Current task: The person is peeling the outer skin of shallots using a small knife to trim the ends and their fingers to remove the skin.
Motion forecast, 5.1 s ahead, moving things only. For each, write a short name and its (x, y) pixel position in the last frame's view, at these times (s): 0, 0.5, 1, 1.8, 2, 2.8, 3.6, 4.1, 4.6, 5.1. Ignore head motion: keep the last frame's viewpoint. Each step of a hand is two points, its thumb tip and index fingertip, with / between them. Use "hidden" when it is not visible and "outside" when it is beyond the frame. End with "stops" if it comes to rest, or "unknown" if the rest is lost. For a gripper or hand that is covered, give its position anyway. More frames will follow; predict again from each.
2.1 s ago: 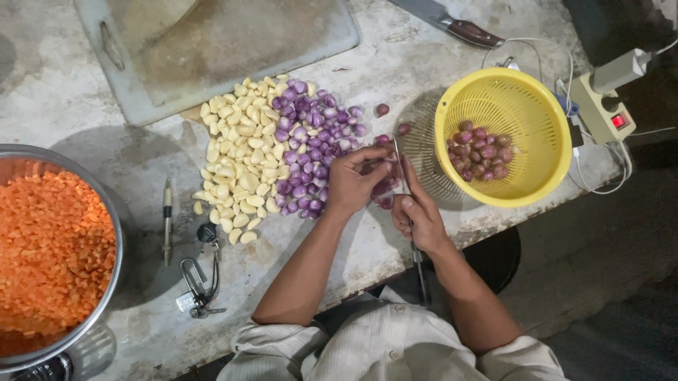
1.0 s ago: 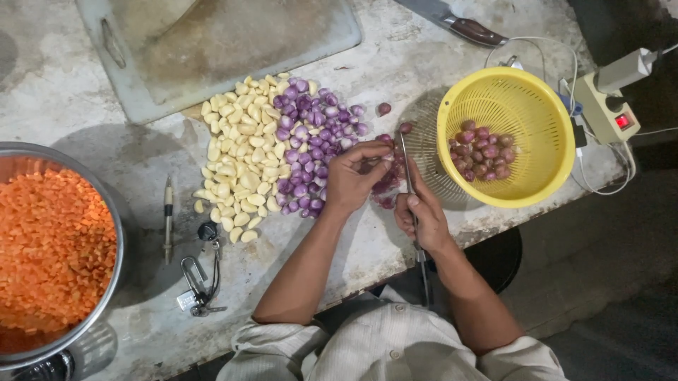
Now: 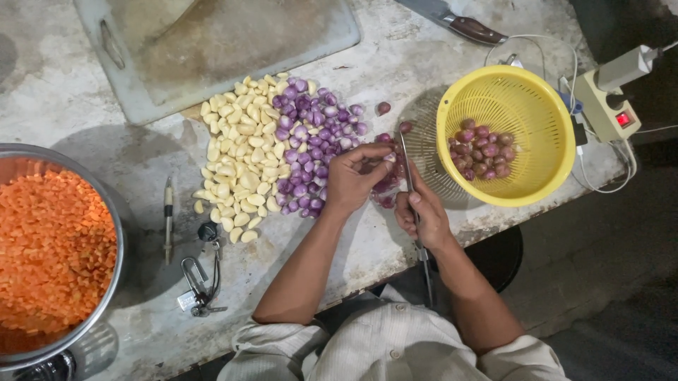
small reddish-purple shallot: (383, 139) (383, 139) (383, 139) (383, 139) (383, 139) hidden hidden hidden (395, 171) (393, 158)
left hand: (391, 166)/(389, 151) (392, 170)/(387, 154) (394, 169)/(390, 156) (387, 161)/(389, 149) (386, 159)/(389, 150) (383, 157)/(384, 142) (368, 147)/(378, 136) (387, 155)/(395, 143) (401, 178)/(406, 164) (391, 163)/(396, 150)
right hand: (415, 193)/(406, 159) (406, 197)/(405, 158) (410, 193)/(403, 161) (419, 189)/(408, 157) (418, 188)/(408, 156) (421, 185)/(405, 168) (418, 185)/(415, 172) (416, 184)/(412, 165) (421, 183)/(412, 165) (422, 184)/(414, 157)

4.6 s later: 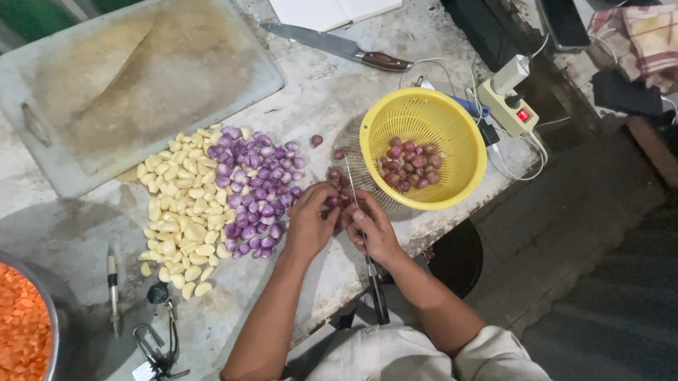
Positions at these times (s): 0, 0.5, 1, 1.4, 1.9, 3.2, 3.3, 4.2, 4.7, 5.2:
small reddish-purple shallot: (333, 202) (327, 191) (329, 194) (327, 192) (328, 193) (320, 185) (315, 183) (320, 185) stops
left hand: (339, 208)/(340, 195) (325, 196)/(326, 184) (331, 199)/(328, 184) (332, 200)/(326, 184) (332, 201)/(323, 189) (317, 190)/(316, 178) (311, 188)/(312, 176) (322, 193)/(318, 179) (316, 190)/(315, 177) (319, 190)/(320, 181)
right hand: (358, 209)/(348, 193) (358, 210)/(348, 186) (347, 218)/(341, 187) (345, 219)/(336, 187) (346, 219)/(335, 190) (356, 213)/(347, 188) (356, 212)/(347, 187) (350, 214)/(341, 184) (353, 216)/(341, 186) (342, 224)/(337, 188)

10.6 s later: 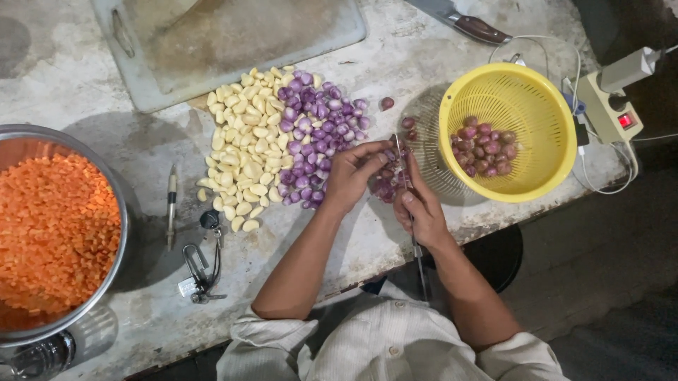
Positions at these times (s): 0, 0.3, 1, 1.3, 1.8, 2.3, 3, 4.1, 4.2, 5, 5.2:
black-handled knife: (412, 217) (409, 219) (422, 215) (426, 214) (427, 215) (411, 218) (416, 216) (421, 216) (420, 216) (411, 219) (411, 219)
left hand: (385, 159)/(388, 146) (387, 162)/(390, 150) (389, 164)/(392, 149) (399, 165)/(397, 147) (394, 161)/(393, 145) (395, 165)/(391, 145) stops
right hand: (407, 193)/(410, 157) (402, 194)/(402, 160) (419, 186)/(405, 159) (425, 186)/(404, 161) (428, 185)/(406, 159) (407, 196)/(407, 161) (409, 196)/(408, 161) (418, 188)/(409, 154) (419, 189)/(409, 155) (403, 196)/(405, 158) (404, 195)/(405, 158)

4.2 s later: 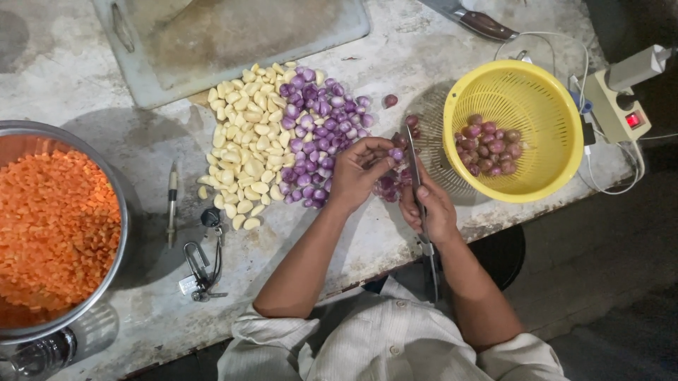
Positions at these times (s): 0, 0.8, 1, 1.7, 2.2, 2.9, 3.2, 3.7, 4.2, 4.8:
right hand: (423, 186)/(413, 152) (406, 193)/(409, 155) (407, 193)/(409, 155) (416, 193)/(412, 155) (413, 189)/(409, 157) (421, 187)/(408, 155) (420, 189)/(413, 152) (410, 199)/(411, 160) (416, 191)/(409, 157) (411, 195)/(408, 159)

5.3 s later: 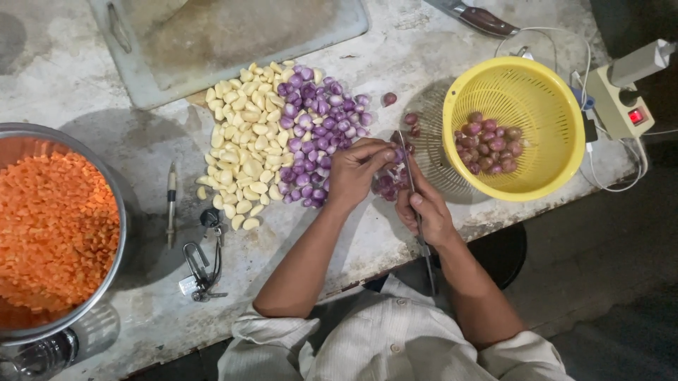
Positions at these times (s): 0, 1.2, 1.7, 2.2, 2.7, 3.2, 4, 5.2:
small reddish-purple shallot: (396, 155) (396, 155) (396, 158) (386, 146) (388, 143) (392, 145) (395, 151) (395, 153)
right hand: (416, 195)/(408, 156) (421, 188)/(412, 155) (425, 185)/(416, 151) (424, 184)/(412, 155) (412, 189)/(413, 156) (418, 189)/(421, 152) (408, 192)/(407, 153) (410, 191)/(409, 157)

